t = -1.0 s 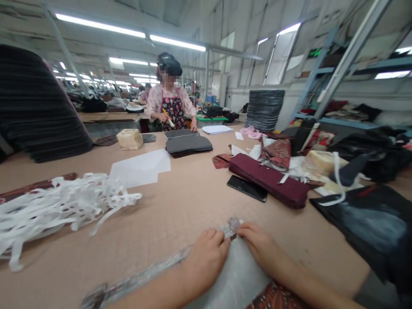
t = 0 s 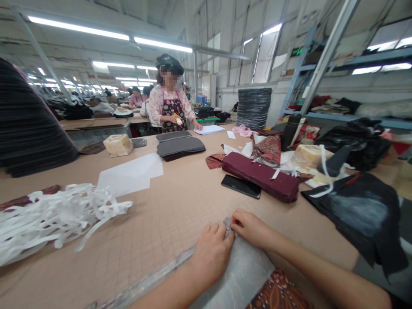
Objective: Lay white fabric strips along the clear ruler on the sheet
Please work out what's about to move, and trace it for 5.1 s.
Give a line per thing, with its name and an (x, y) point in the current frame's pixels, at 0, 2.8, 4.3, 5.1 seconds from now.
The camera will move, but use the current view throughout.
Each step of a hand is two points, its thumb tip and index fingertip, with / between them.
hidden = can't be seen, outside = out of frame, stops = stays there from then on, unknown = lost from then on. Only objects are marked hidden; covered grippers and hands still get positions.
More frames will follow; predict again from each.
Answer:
left hand: (228, 245)/(233, 236) outside (79, 229)/(71, 215) (69, 233)/(61, 220)
right hand: (235, 225)/(234, 229) (217, 234)/(212, 239) (124, 187)/(115, 190) unknown

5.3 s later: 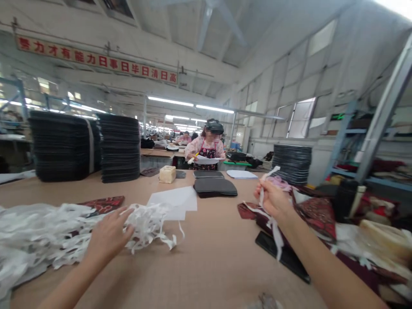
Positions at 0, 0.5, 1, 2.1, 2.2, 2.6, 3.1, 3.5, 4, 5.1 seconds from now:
white fabric strip: (268, 210) (237, 227) (247, 217) (235, 209) (237, 208) (251, 208) (269, 218) (216, 243) (238, 267) outside
white fabric strip: hidden (236, 279) (215, 220) (220, 251) (216, 222) (196, 218) (203, 239) (203, 246) stops
left hand: (134, 225)/(136, 212) (234, 241)/(229, 230) (197, 214)/(191, 216) (222, 225)/(222, 229) (214, 225)/(215, 228) (180, 223)/(181, 226) (198, 236)/(201, 226) (213, 229)/(214, 239) (243, 303)/(248, 280) outside
right hand: (258, 180)/(263, 182) (230, 198)/(233, 201) (279, 198)/(287, 202) (245, 183)/(249, 187) (254, 183)/(254, 185) (280, 179)/(276, 179) (253, 191)/(260, 198) (215, 246)/(223, 256) (229, 224)/(224, 227) unknown

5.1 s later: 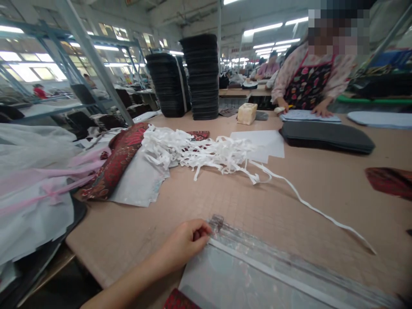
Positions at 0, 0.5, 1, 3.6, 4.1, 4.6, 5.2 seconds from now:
white fabric strip: (277, 276) (276, 273) (291, 275) (279, 272) (337, 296) hidden hidden
gray-backed patterned fabric sheet: (248, 292) (248, 292) (248, 292) (248, 292) (248, 292) outside (257, 298)
left hand: (207, 238)/(212, 237) (203, 239)/(209, 239) (201, 254)/(224, 248) unknown

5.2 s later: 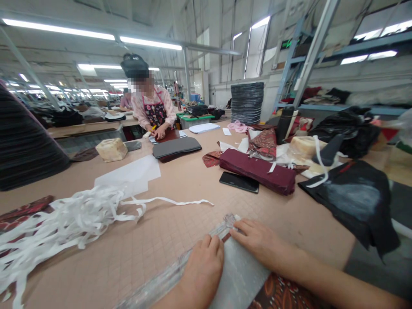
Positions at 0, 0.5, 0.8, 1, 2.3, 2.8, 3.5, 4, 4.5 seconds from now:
gray-backed patterned fabric sheet: (230, 288) (230, 288) (230, 288) (230, 288) outside outside outside outside outside
left hand: (216, 254)/(222, 247) outside outside outside outside outside outside outside (221, 252)/(224, 246)
right hand: (239, 238)/(231, 235) (242, 235)/(231, 237) (180, 306)/(163, 308) outside outside outside outside (207, 275)/(193, 274) (241, 229)/(232, 232)

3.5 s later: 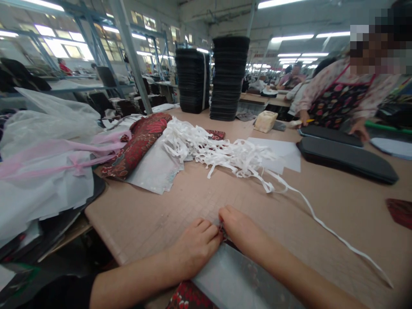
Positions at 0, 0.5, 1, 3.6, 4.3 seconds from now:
white fabric strip: (315, 217) (315, 217) (315, 217) (308, 197) (357, 223)
gray-backed patterned fabric sheet: (239, 285) outside outside hidden hidden
left hand: (219, 243)/(223, 238) (230, 239)/(229, 245) outside unknown
right hand: (228, 225)/(223, 227) outside outside (317, 214)/(301, 196) (382, 227)/(369, 229)

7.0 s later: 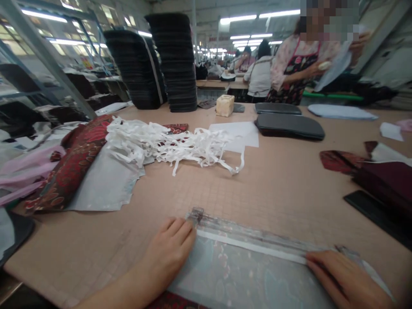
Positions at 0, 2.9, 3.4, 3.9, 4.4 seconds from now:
white fabric strip: (251, 245) (306, 261) (339, 270) hidden hidden
gray-backed patterned fabric sheet: (241, 279) (241, 279) (278, 280) outside outside
left hand: (188, 239)/(195, 237) (281, 258)/(291, 264) (318, 260)/(324, 267) (302, 266)/(313, 267) (207, 240)/(229, 243)

